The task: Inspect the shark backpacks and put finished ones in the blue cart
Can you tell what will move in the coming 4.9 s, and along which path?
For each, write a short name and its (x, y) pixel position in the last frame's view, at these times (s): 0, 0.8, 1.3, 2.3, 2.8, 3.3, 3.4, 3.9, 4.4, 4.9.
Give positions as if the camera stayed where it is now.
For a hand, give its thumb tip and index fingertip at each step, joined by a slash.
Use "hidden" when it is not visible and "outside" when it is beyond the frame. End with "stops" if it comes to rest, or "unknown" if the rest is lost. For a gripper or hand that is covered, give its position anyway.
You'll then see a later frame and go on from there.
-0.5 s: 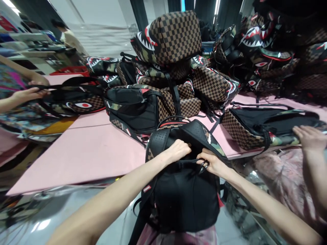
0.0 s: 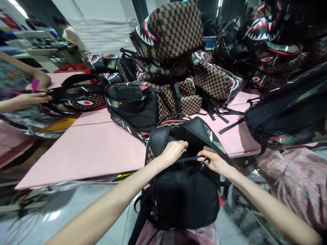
checkered shark backpack with black back panel: (185, 174) (187, 172) (184, 171) (185, 169) (187, 171) (193, 172) (193, 170) (190, 172) stops
left hand: (184, 149)/(186, 150) (181, 149)/(184, 149) (181, 152)/(181, 145) (185, 160)/(190, 159) (174, 187)/(180, 188) (185, 187)/(188, 190) (187, 187)/(188, 190) (185, 185)/(186, 188) (184, 172)/(186, 173) (183, 169)/(186, 169)
right hand: (199, 158)/(198, 159) (203, 150)/(200, 142) (189, 146)/(191, 146) (201, 141)/(194, 139) (212, 185)/(197, 182) (201, 177)/(199, 171) (202, 175)/(202, 175) (197, 171)/(198, 172) (198, 159)/(199, 158) (198, 164)/(199, 164)

